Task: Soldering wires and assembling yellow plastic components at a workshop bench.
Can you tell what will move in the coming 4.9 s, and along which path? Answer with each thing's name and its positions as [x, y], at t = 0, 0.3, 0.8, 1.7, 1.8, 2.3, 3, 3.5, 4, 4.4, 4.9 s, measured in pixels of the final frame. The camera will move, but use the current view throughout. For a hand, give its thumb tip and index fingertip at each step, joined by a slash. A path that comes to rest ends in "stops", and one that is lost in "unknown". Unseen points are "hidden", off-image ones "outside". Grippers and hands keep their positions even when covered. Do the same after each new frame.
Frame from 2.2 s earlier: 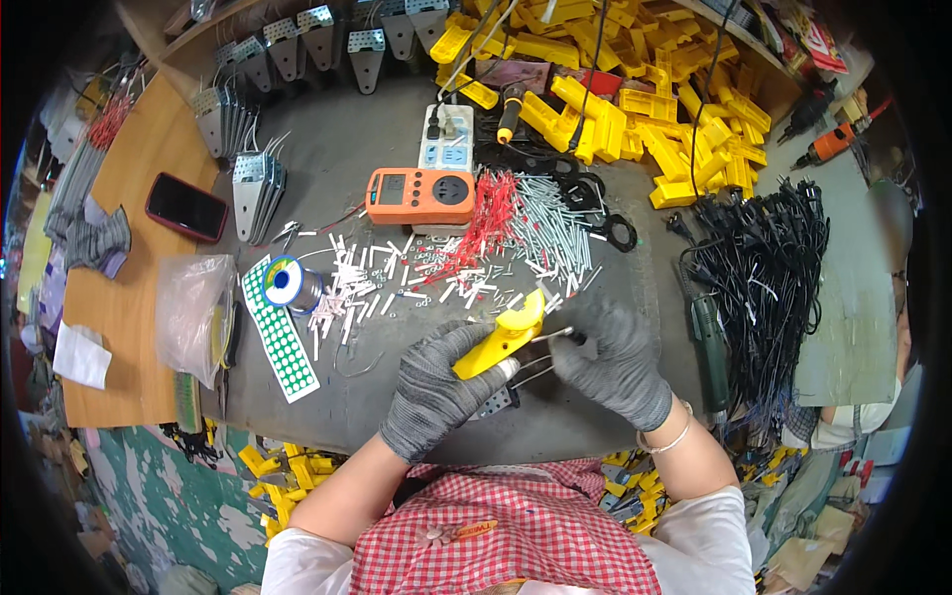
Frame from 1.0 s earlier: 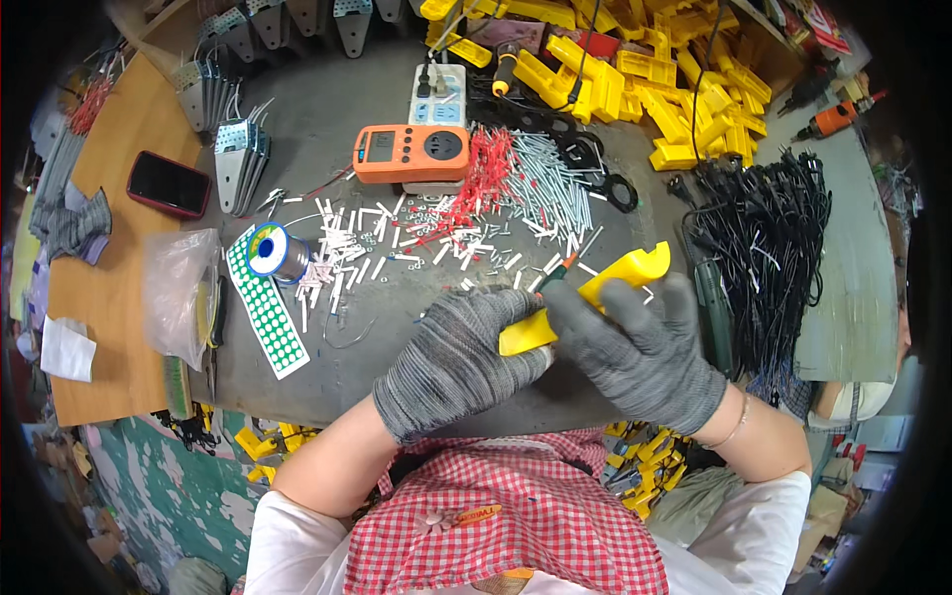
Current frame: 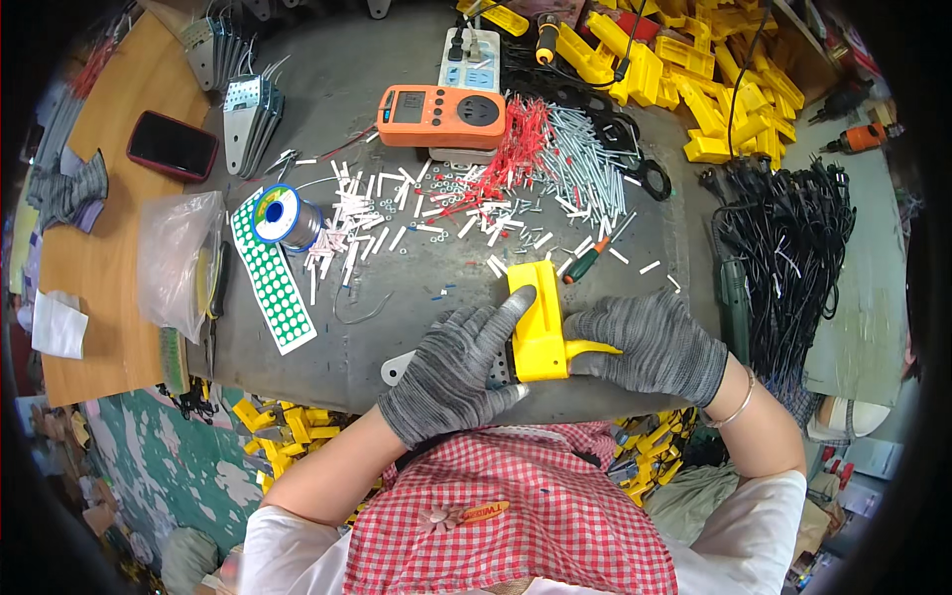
yellow plastic handle shell: [540, 333] [542, 339] [539, 340] [527, 345] stops
perforated metal heating plate: [483, 367] [494, 372] [462, 369] [445, 369] stops
green electric screwdriver: [735, 305] [735, 305] [737, 301] [671, 319] stops
left hand: [519, 392]/[524, 289] [527, 399]/[527, 300] [516, 391]/[525, 310] [505, 394]/[514, 318] [505, 398]/[517, 323] [405, 261]/[402, 245] [474, 363]/[477, 347] [476, 366]/[477, 353] [473, 367]/[471, 357] [473, 366]/[473, 352] [478, 363]/[471, 345]
right hand: [582, 368]/[575, 333] [579, 375]/[571, 336] [722, 327]/[758, 297] [710, 301]/[695, 286] [711, 296]/[695, 275] [713, 292]/[692, 262] [713, 296]/[697, 273] stops

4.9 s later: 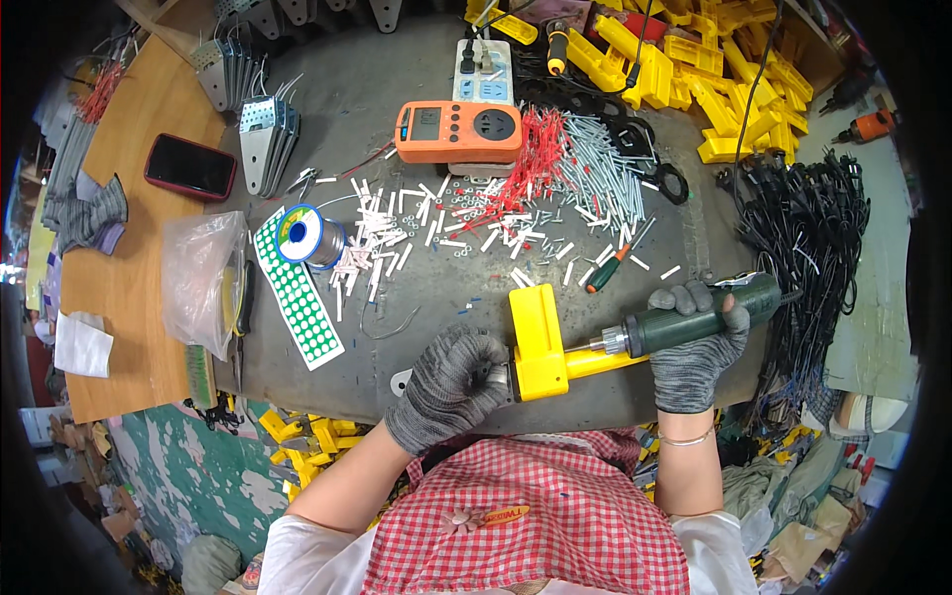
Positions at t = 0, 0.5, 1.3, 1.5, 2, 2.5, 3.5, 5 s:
yellow plastic handle shell: [546, 356] [544, 357] [541, 359] [541, 359] [534, 359] [535, 358] [522, 360] [512, 390]
perforated metal heating plate: [469, 381] [471, 382] [462, 376] [462, 376] [446, 363] [451, 357] [439, 359] [440, 378]
green electric screwdriver: [686, 323] [684, 323] [711, 356] [693, 370] [684, 371] [687, 373] [710, 218] [710, 218]
black power cord: hidden hidden hidden hidden hidden hidden [785, 256] [719, 341]
left hand: [502, 374]/[495, 357] [502, 375]/[496, 364] [453, 261]/[446, 244] [459, 314]/[454, 302] [484, 398]/[490, 394] [487, 403]/[487, 399] [474, 402]/[466, 398] [464, 417]/[443, 376]
right hand: [734, 302]/[714, 277] [734, 302]/[713, 279] [766, 346]/[746, 305] [740, 364]/[726, 330] [736, 362]/[716, 330] [739, 369]/[720, 339] [776, 248]/[778, 247] [627, 460]/[605, 444]

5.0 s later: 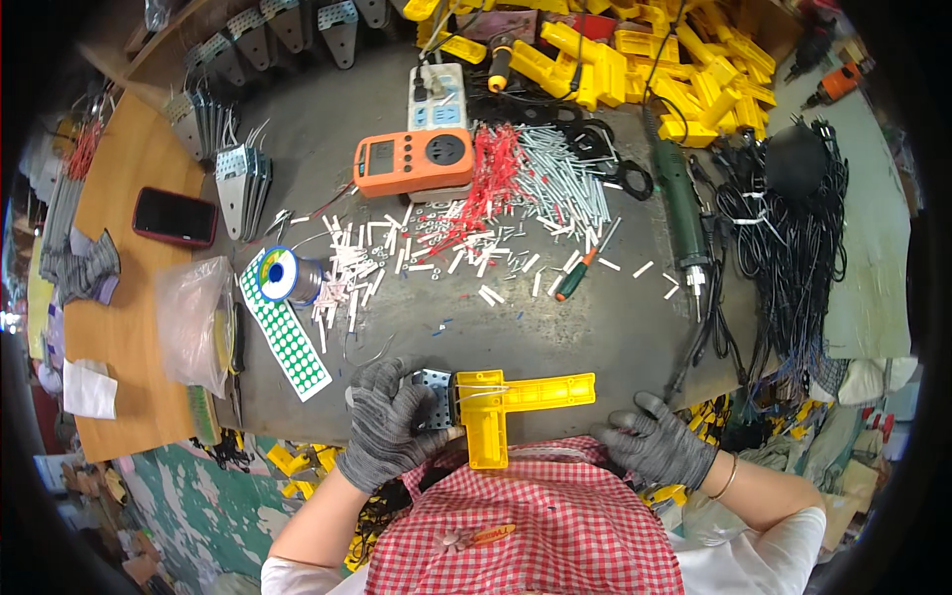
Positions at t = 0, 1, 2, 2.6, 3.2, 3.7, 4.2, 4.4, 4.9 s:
perforated metal heating plate: [424, 397] [371, 385] stops
black power cord: [705, 330] [691, 296] [662, 319] stops
small white insulating sleeve: hidden hidden [478, 303] [478, 303] [478, 303] [496, 318] [495, 308] [497, 313] hidden
small white insulating sleeve: hidden [498, 292] [496, 329] hidden hidden [531, 352] hidden hidden hidden
left hand: [453, 433]/[426, 396] [492, 312]/[490, 294] [490, 357]/[487, 338] [488, 367]/[496, 345] [544, 411]/[554, 386] [491, 330]/[489, 310] [488, 340]/[492, 314] [492, 344]/[495, 315] [493, 363]/[498, 341]
right hand: [625, 461]/[600, 447] [535, 307]/[518, 319] [502, 341]/[506, 343] [514, 365]/[514, 361] [517, 336]/[522, 333] [518, 328]/[519, 339] [512, 322]/[511, 333] [516, 325]/[511, 338] [516, 355]/[515, 354]

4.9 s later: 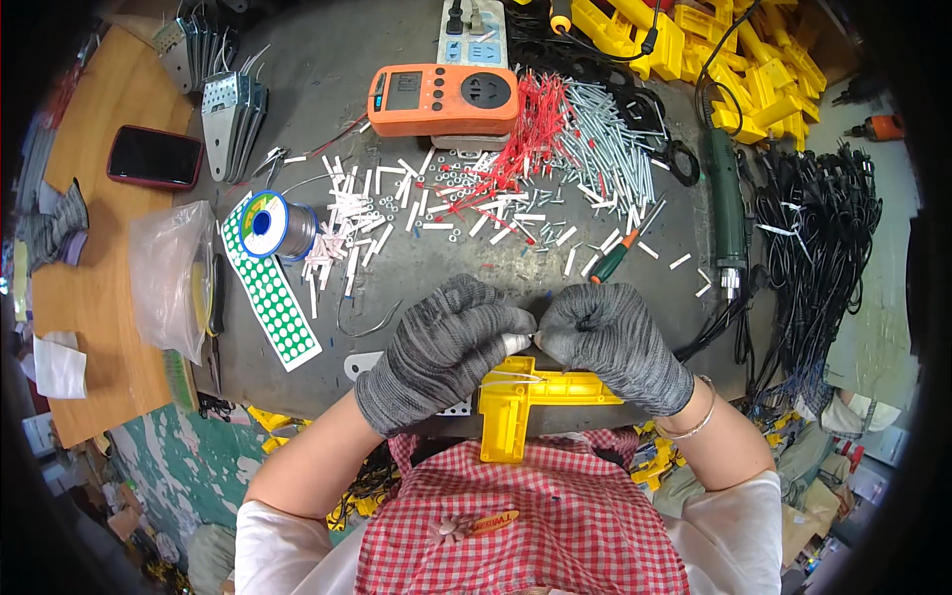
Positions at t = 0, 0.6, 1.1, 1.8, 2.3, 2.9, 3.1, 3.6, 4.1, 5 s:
yellow plastic handle shell: [516, 396] [516, 396] [516, 396] [519, 380] [511, 381] [511, 381] [511, 381] [511, 381] [511, 381] [538, 375]
perforated metal heating plate: [367, 366] [367, 366] [367, 366] [385, 355] [367, 361] [367, 361] [367, 361] [367, 361] [367, 361] [382, 360]
short red indicator wire: hidden hidden hidden hidden hidden [555, 255] [549, 279] [558, 306] [516, 295] [523, 327]
left hand: [514, 349]/[524, 327] [527, 355]/[533, 302] [455, 304]/[450, 252] [489, 404]/[489, 389] [488, 300]/[498, 274] [511, 269]/[510, 245] [515, 301]/[511, 277] [528, 333]/[531, 323] [502, 337]/[509, 330] [517, 371]/[516, 340]
right hand: [544, 346]/[539, 341] [561, 341]/[552, 324] [536, 364]/[530, 351] [560, 347]/[558, 325] [577, 285]/[571, 279] [545, 312]/[536, 307] [550, 285]/[539, 279] [544, 328]/[551, 310] [539, 367]/[547, 340] [538, 346]/[532, 337]

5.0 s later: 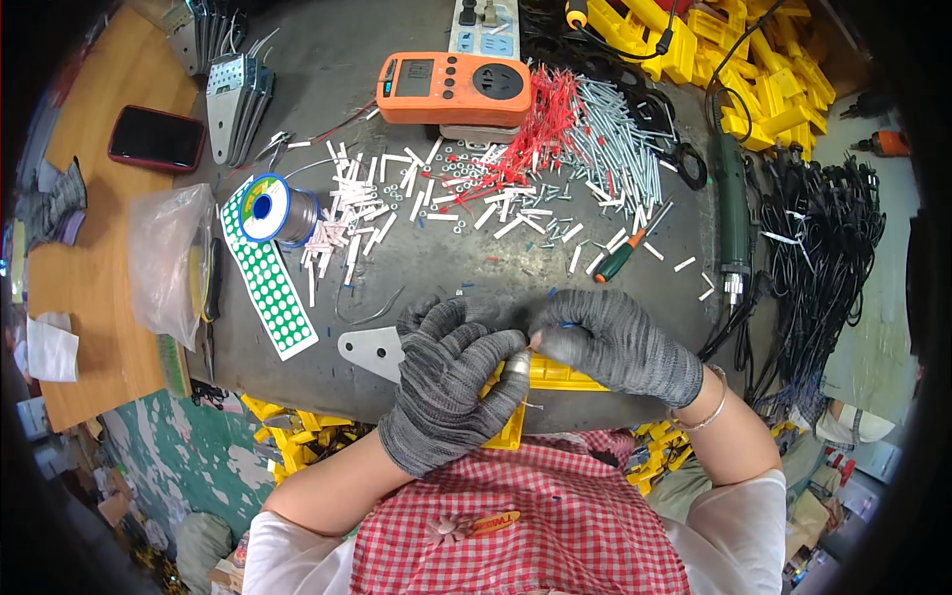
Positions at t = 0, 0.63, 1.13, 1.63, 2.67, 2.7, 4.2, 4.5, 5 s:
yellow plastic handle shell: [538, 373] [512, 386] [510, 386] [506, 401] [517, 388] [519, 388] [543, 379] [531, 371] [527, 373]
perforated metal heating plate: [379, 353] [377, 349] [371, 348] [377, 351] [377, 345] [376, 346] [398, 341] [411, 338] [409, 340]
black power cord: [718, 336] [715, 347] [710, 347] [707, 344] [711, 339] [712, 338] [717, 343] [713, 349] [706, 353]
short red indicator wire: [525, 321] [528, 342] hidden hidden hidden hidden hidden [518, 328] [522, 330]
left hand: [517, 368]/[518, 337] [519, 357]/[515, 346] [521, 355]/[518, 344] [521, 364]/[516, 342] [510, 350]/[507, 331] [509, 348]/[506, 331] [511, 396]/[521, 380] [489, 428]/[509, 410] [493, 428]/[517, 416]
right hand: [540, 343]/[534, 334] [554, 360]/[547, 338] [550, 365]/[546, 342] [550, 379]/[537, 337] [531, 354]/[533, 334] [527, 356]/[531, 338] [533, 325]/[532, 309] [533, 336]/[533, 317] [584, 415]/[574, 407]

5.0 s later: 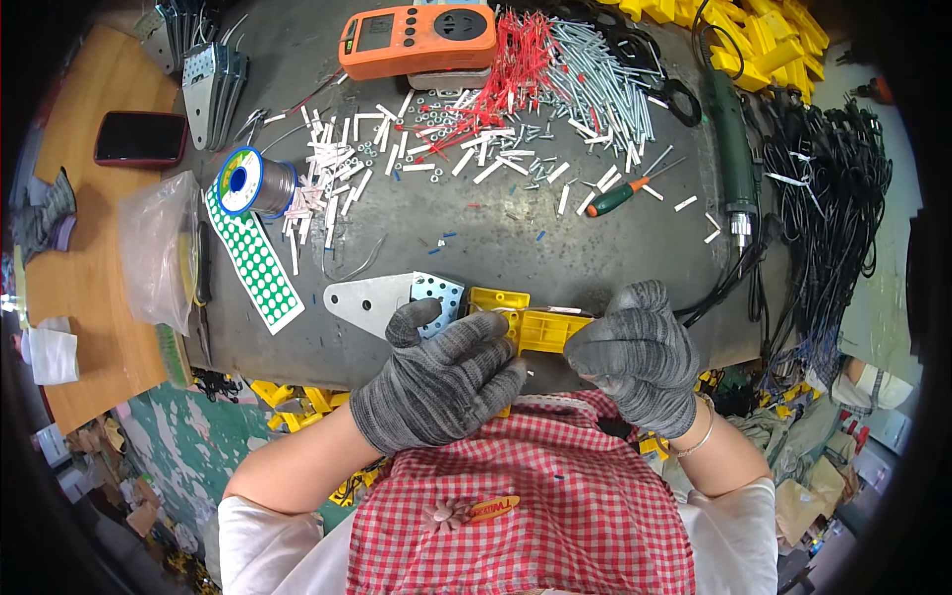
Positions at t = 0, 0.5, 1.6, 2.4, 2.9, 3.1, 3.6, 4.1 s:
yellow plastic handle shell: [527, 330] [520, 327] [522, 324] [514, 324] [512, 324] [513, 327] [498, 352] [492, 352]
perforated metal heating plate: [399, 302] [378, 302] [368, 308] [405, 303] [405, 299] [398, 293] [422, 321] [408, 339]
black power cord: [717, 295] [712, 299] [713, 297] [716, 297] [715, 298] [718, 296] [654, 315] [654, 315]
short red indicator wire: [493, 304] [475, 330] stops
left hand: [491, 390]/[515, 376] [503, 376]/[517, 352] [505, 365]/[513, 345] [498, 373]/[503, 354] [499, 377]/[511, 353] [510, 373]/[514, 345] [411, 366]/[431, 296] [403, 296]/[372, 258]
right hand: [586, 370]/[573, 360] [548, 367]/[534, 340] [560, 358]/[555, 343] [542, 359]/[538, 339] [530, 373]/[519, 333] [556, 369]/[540, 338] [545, 156]/[552, 93] outside

